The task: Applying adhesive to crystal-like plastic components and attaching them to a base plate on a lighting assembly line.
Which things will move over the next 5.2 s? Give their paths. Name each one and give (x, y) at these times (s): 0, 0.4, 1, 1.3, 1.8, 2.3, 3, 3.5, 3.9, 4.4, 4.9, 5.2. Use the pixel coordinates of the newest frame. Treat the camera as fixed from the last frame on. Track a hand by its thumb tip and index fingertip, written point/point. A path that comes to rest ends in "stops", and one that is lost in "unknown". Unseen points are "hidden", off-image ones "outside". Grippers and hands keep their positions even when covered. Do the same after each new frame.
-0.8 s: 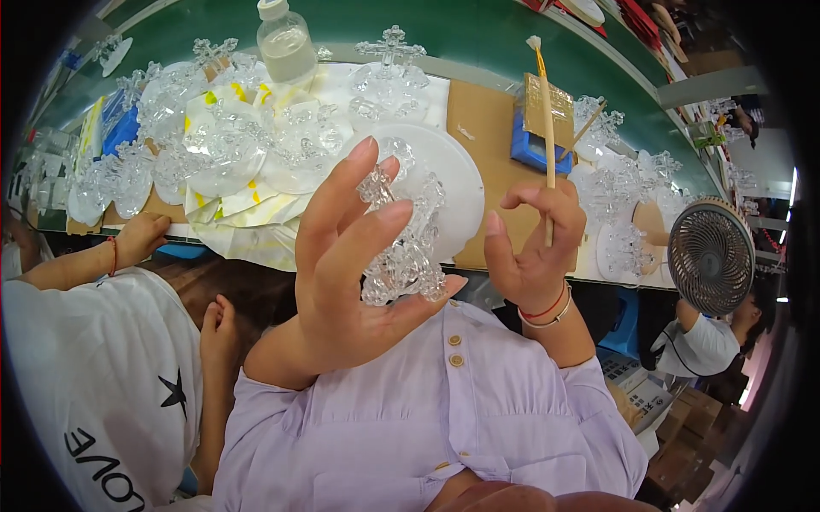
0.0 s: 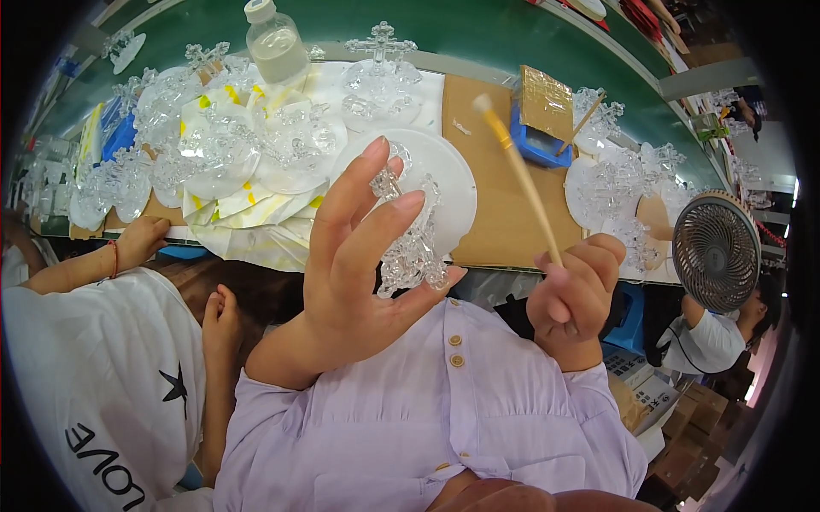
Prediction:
wooden-handled glue brush: (528, 187) (553, 245) (526, 233) (521, 236) (523, 244) (525, 243) (525, 241) (521, 251) (526, 250) (604, 214) (572, 158) (587, 155)
crystal ornament on round white base: (413, 211) (453, 201) (469, 189) (470, 190) (469, 190) (468, 191) (463, 192) (463, 192) (463, 192) (482, 200) (517, 227) (539, 218)
left hand: (452, 268)/(420, 194) (470, 235)/(473, 160) (473, 216)/(483, 142) (474, 215)/(484, 141) unknown
right hand: (540, 307)/(549, 267) (571, 325)/(580, 302) (534, 260)/(540, 254) (528, 264)/(535, 257) (533, 272)/(539, 265) (539, 270)/(544, 266) (537, 261)/(541, 257) (535, 271)/(538, 268) (542, 274)/(543, 273) (594, 294)/(592, 271) (521, 233)/(548, 219) (541, 233)/(566, 225)

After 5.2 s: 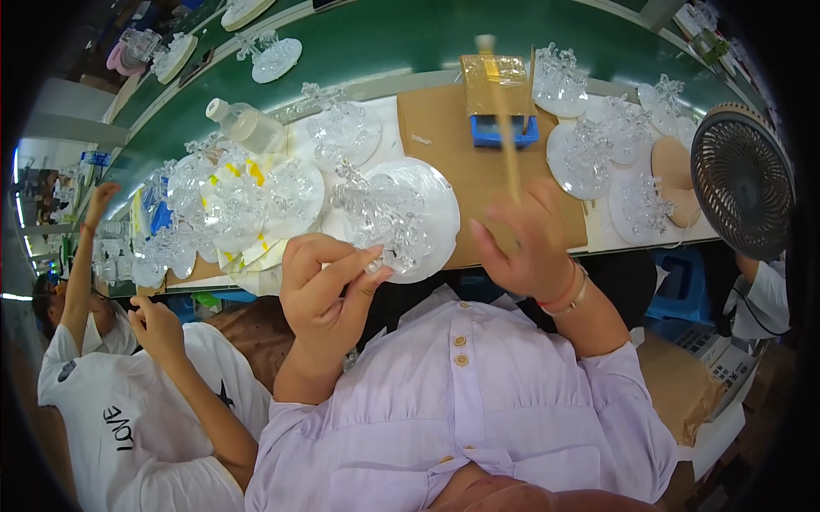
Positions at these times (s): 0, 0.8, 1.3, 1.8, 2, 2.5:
wooden-handled glue brush: (504, 125) (603, 173) (609, 176) (588, 172) (609, 166) (633, 195)
crystal ornament on round white base: (398, 219) (463, 7) outside stops
crystal ornament on round white base: (274, 58) (274, 58) (274, 58) (352, 20) outside (442, 199)
left hand: (386, 271)/(373, 250) (440, 11)/(430, 9) (452, 16)/(440, 15) (316, 10)/(314, 8) outside (428, 172)/(433, 156)
right hand: (487, 222)/(494, 208) (575, 242)/(587, 238) (578, 244)/(586, 241) (563, 239)/(566, 228) (588, 245)/(585, 226) (629, 300)/(627, 246)

